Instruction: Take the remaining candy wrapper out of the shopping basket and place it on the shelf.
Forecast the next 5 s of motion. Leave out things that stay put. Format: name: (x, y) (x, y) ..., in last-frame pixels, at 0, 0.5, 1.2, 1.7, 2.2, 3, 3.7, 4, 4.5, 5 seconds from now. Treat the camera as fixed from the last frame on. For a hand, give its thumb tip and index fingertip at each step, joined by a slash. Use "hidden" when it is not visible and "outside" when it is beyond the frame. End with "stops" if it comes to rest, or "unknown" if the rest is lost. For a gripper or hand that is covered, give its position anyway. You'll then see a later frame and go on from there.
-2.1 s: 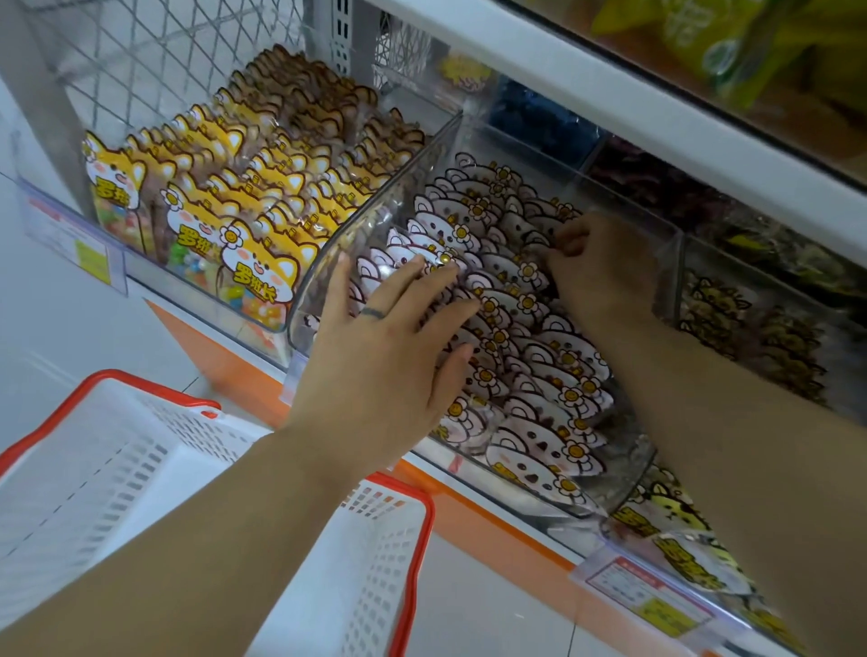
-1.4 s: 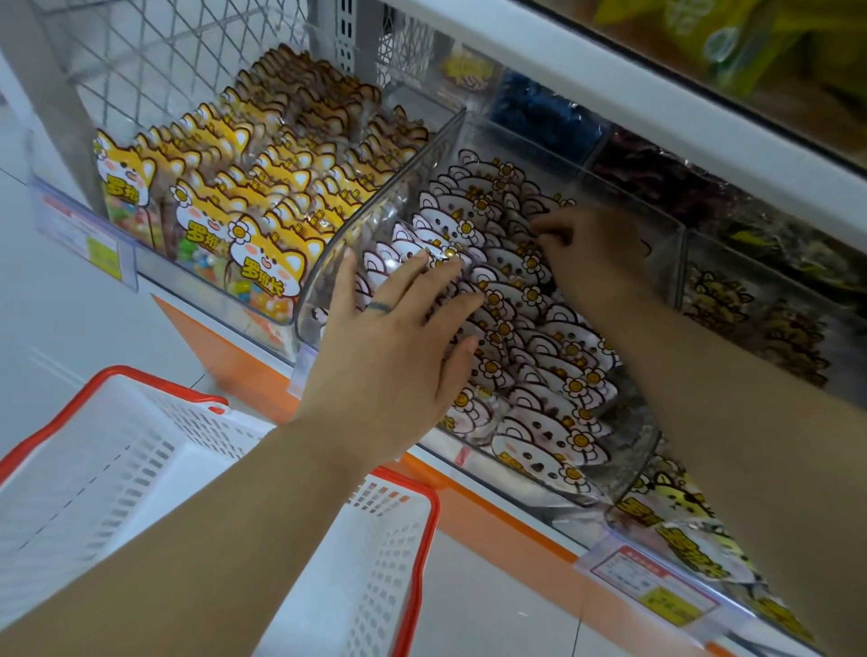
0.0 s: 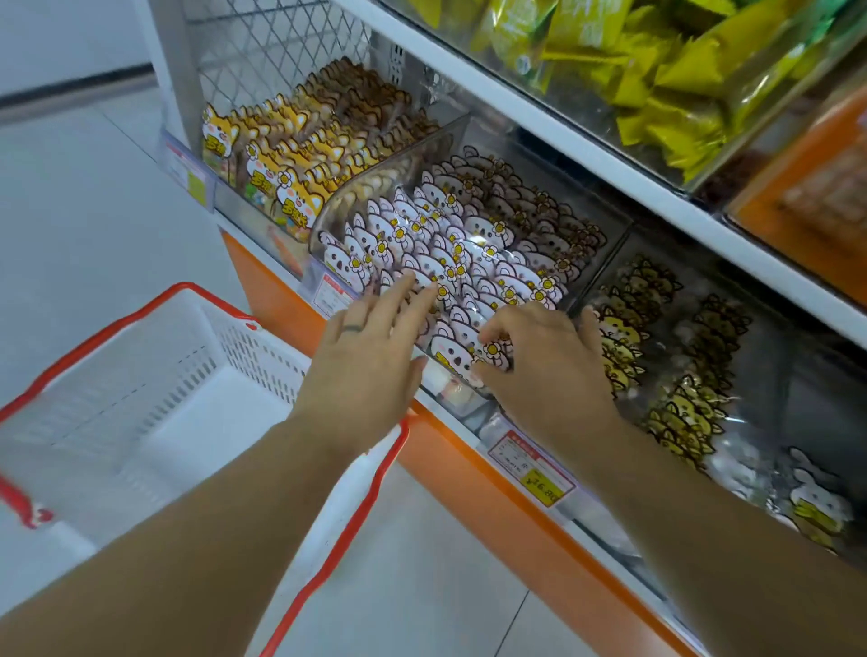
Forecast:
left hand: (418, 363)/(426, 293) (376, 301)/(397, 297) (512, 442)/(547, 444) unknown
right hand: (470, 360)/(479, 345) (467, 362)/(476, 357) (631, 495)/(637, 495) unknown

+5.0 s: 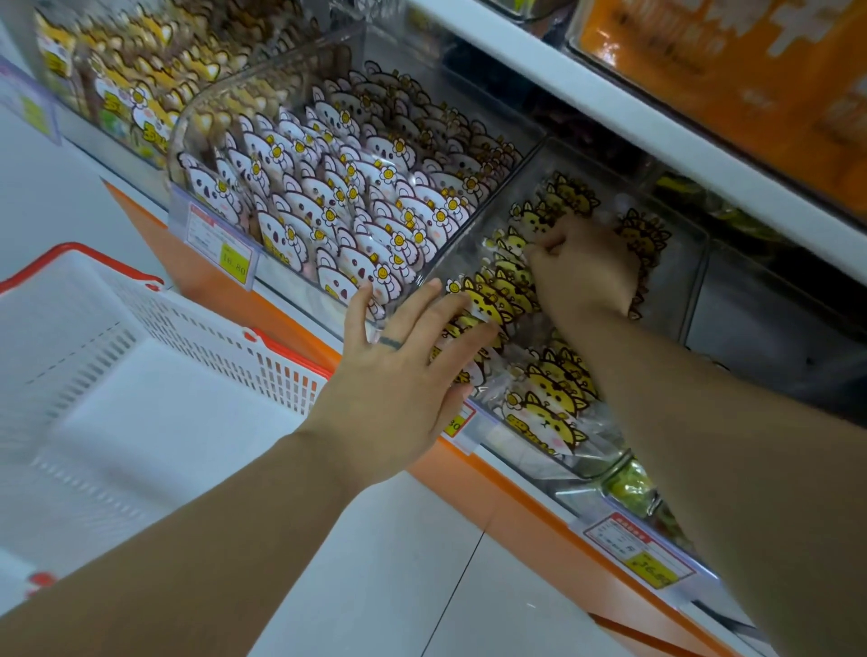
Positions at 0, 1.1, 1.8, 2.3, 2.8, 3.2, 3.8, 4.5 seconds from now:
yellow cartoon candy packet: (643, 233) (643, 233) (643, 233) (643, 233) (643, 233) (631, 233) (634, 232) (625, 236)
left hand: (457, 377)/(474, 325) (427, 339)/(429, 326) (420, 331)/(430, 329) (414, 325)/(428, 351) (555, 376)/(585, 300) (629, 353)/(614, 280) (629, 355)/(603, 288) (632, 354)/(608, 288)
right hand: (543, 245)/(538, 257) (521, 297)/(523, 299) (504, 424)/(514, 401) (510, 438)/(524, 417) (616, 348)/(592, 386) (611, 251)/(626, 250) (647, 269)/(662, 271) (642, 241)/(635, 231)

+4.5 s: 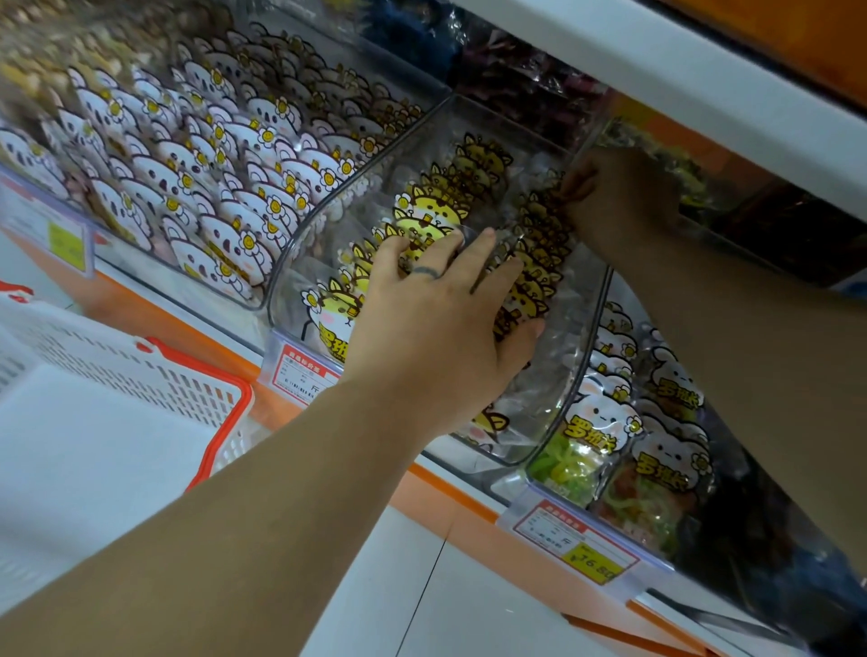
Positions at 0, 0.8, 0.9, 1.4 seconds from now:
left hand: (546, 314)/(525, 249) (540, 314)/(514, 257) (532, 311)/(509, 260) (489, 393)/(479, 321)
right hand: (568, 205)/(559, 193) (556, 208)/(561, 188) (526, 237)/(527, 224) (535, 268)/(542, 227)

